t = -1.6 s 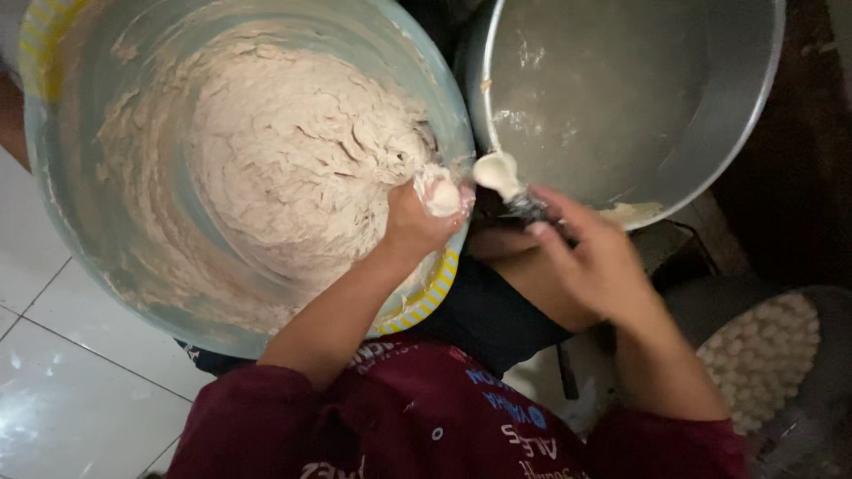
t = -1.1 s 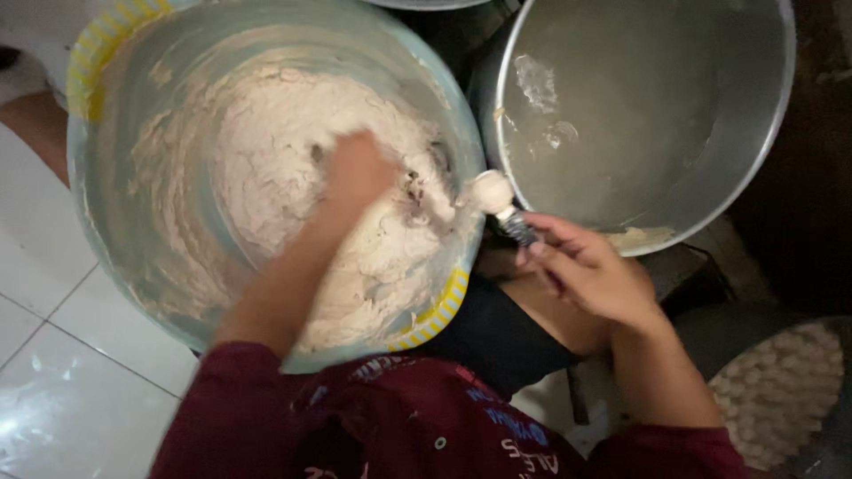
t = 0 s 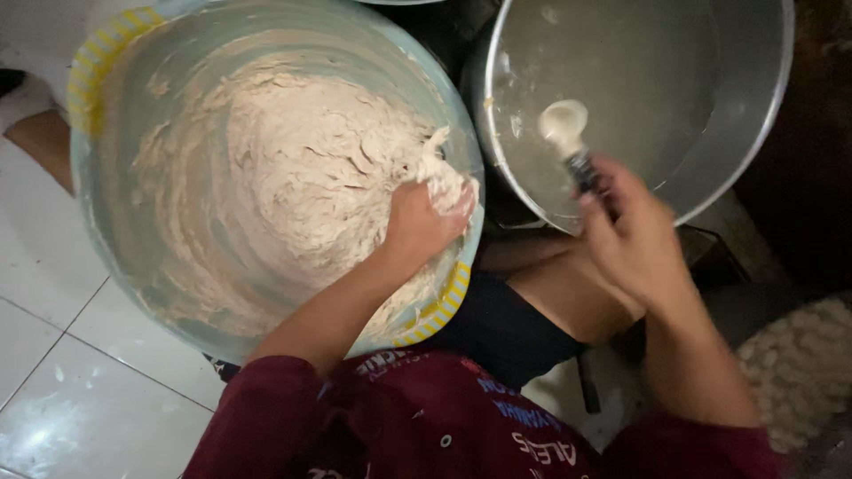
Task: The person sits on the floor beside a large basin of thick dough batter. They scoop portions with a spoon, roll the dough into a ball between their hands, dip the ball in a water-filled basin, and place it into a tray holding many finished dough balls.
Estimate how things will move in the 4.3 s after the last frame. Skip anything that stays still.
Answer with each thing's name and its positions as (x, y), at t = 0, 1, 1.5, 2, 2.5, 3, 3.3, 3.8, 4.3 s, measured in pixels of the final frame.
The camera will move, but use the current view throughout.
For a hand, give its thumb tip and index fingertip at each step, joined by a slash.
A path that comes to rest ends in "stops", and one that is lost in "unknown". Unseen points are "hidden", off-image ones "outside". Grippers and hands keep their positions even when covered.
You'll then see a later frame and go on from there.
small white scoop spoon with black handle: (575, 154) (575, 159) (495, 230) (557, 130) (519, 199) (545, 175) (575, 166) (507, 219) (561, 157)
mass of thick pale dough: (333, 186) (323, 178) (324, 181) (330, 188) (325, 180) (329, 184) (325, 177) (324, 171) (332, 184)
left hand: (467, 195)/(459, 191) (463, 194)/(449, 202) (475, 214)/(459, 204) (437, 200)/(412, 180) (489, 190)/(468, 181) (458, 192)/(441, 196) (467, 192)/(450, 201) (483, 197)/(471, 185) (468, 186)/(458, 186)
right hand: (584, 197)/(585, 161) (590, 193)/(593, 157) (520, 258)/(500, 226) (572, 166)/(575, 121) (547, 237)/(542, 200) (567, 218)/(562, 177) (588, 200)/(589, 170) (534, 249)/(520, 216) (579, 196)/(575, 166)

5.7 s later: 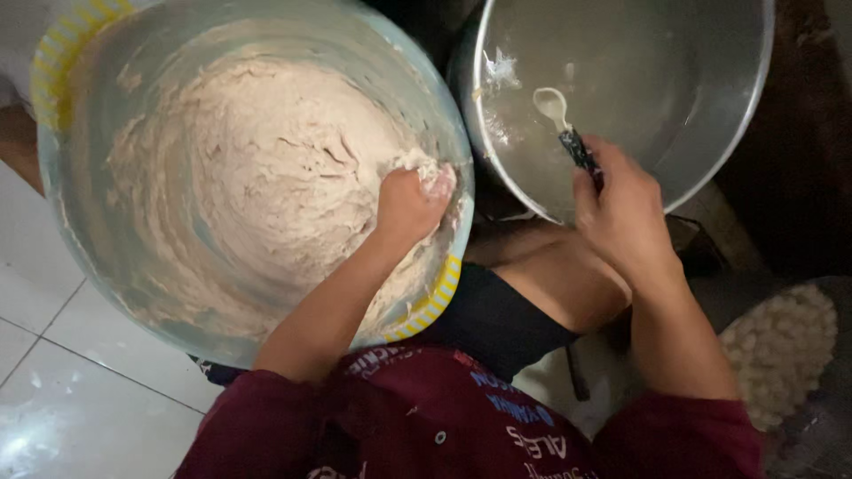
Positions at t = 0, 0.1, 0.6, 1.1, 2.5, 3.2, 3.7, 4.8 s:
small white scoop spoon with black handle: (568, 136) (550, 164) (487, 218) (576, 159) (489, 228) (569, 145) (590, 151) (516, 205)
left hand: (450, 175)/(443, 182) (460, 185)/(447, 190) (471, 200)/(457, 191) (454, 178)/(439, 187) (476, 211)/(467, 205) (393, 237)/(381, 227) (470, 175)/(455, 178) (475, 194)/(456, 193)
right hand: (576, 175)/(582, 143) (561, 205)/(564, 178) (510, 246)/(496, 213) (585, 190)/(592, 158) (508, 258)/(498, 217) (583, 181)/(579, 143) (590, 190)/(595, 168) (546, 239)/(538, 199)

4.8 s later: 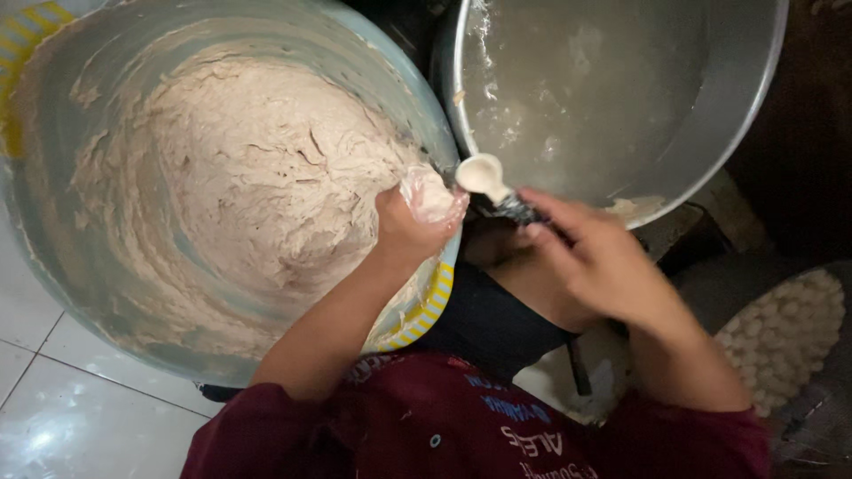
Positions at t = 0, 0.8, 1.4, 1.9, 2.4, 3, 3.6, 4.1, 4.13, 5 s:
small white scoop spoon with black handle: (506, 201) (553, 136) (490, 195) (533, 93) (492, 194) (543, 140) (484, 219) (566, 156) (561, 166) (535, 114)
left hand: (463, 190)/(443, 189) (440, 178)/(426, 190) (436, 177)/(419, 157) (444, 173)/(431, 168) (472, 183)/(451, 176) (440, 178)/(427, 179) (455, 199)/(441, 182) (447, 186)/(430, 198) (450, 188)/(432, 198) (399, 157)/(368, 160)
right hand: (539, 236)/(529, 193) (568, 178)/(566, 139) (520, 224)/(498, 195) (543, 129)/(549, 88) (526, 231)/(511, 192) (566, 170)/(561, 129) (519, 248)/(494, 211) (576, 197)/(572, 161) (572, 208)/(565, 171) (552, 153)/(546, 110)

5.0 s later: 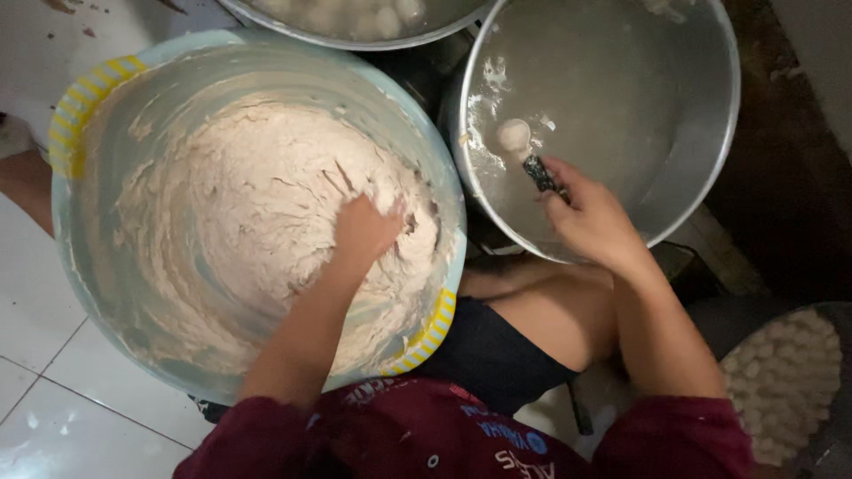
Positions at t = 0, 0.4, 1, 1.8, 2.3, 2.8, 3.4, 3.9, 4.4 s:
small white scoop spoon with black handle: (531, 162) (556, 146) (489, 228) (482, 241) (547, 174) (483, 246) (557, 195) (488, 254) (558, 175)
left hand: (407, 198)/(378, 200) (457, 212)/(447, 217) (457, 218)/(445, 208) (466, 225)/(461, 215) (441, 217)/(433, 219) (471, 234)/(463, 222) (444, 220)/(432, 231) (475, 238)/(462, 230) (300, 147)/(260, 142)
right hand: (547, 197)/(542, 159) (570, 188)/(571, 165) (520, 252)/(499, 224) (506, 275)/(491, 234) (565, 205)/(564, 165) (502, 277)/(492, 238) (578, 224)/(582, 189) (511, 286)/(501, 248) (573, 212)/(573, 170)

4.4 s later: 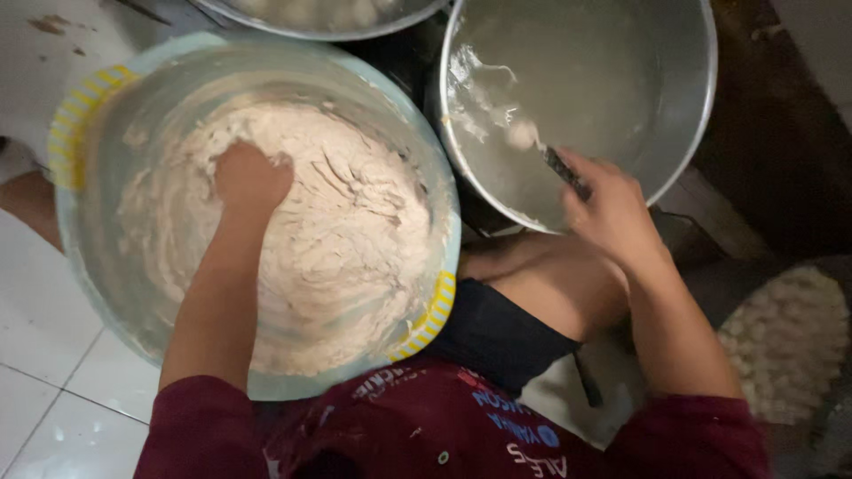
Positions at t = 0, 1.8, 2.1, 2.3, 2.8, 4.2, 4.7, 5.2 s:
small white scoop spoon with black handle: (549, 154) hidden hidden (814, 298) (818, 394) (766, 401) hidden hidden
metal strainer ladle with wooden handle: hidden hidden hidden (773, 439) (773, 439) (798, 406) (711, 402) (734, 409)
mass of thick pale dough: (313, 224) (313, 216) (301, 217) (296, 228) (289, 201) (321, 221) (316, 207) (314, 218)
left hand: (294, 150)/(255, 148) (270, 113)/(261, 90) (386, 186)/(379, 178) (357, 188)/(346, 156) (253, 225)/(241, 226) (321, 232)/(338, 239) (364, 257)/(363, 251) (284, 148)/(270, 156)

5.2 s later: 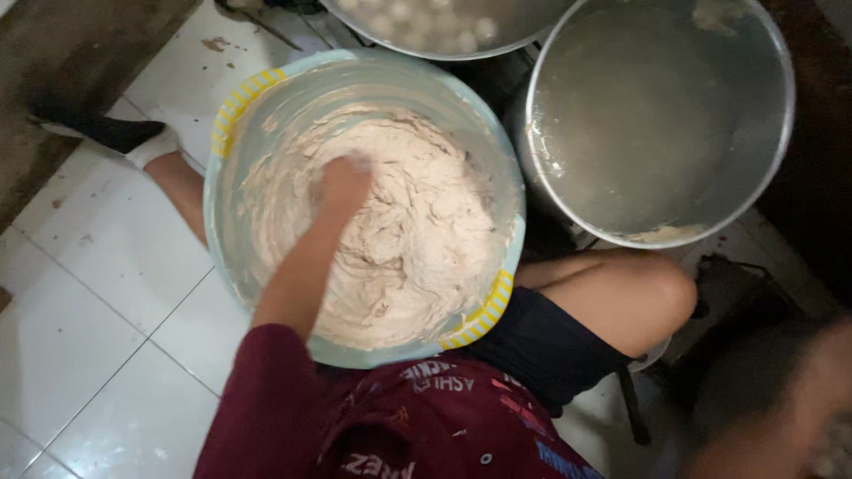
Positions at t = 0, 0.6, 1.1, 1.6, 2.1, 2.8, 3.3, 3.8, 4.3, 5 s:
small white scoop spoon with black handle: hidden (631, 166) (552, 243) (601, 212) (555, 246) (629, 206) (534, 260) (627, 193) (550, 254) (618, 223)
mass of thick pale dough: (389, 224) (392, 214) (394, 207) (392, 207) (391, 203) (395, 204) (385, 208) stops
left hand: (376, 159)/(362, 165) (451, 266)/(432, 253) (520, 239)/(498, 228) (493, 222)/(478, 225) (531, 244)/(514, 238) (504, 240)/(493, 240) (490, 231)/(478, 209) (501, 230)/(483, 225) (533, 252)/(520, 237) (522, 232)/(502, 237)

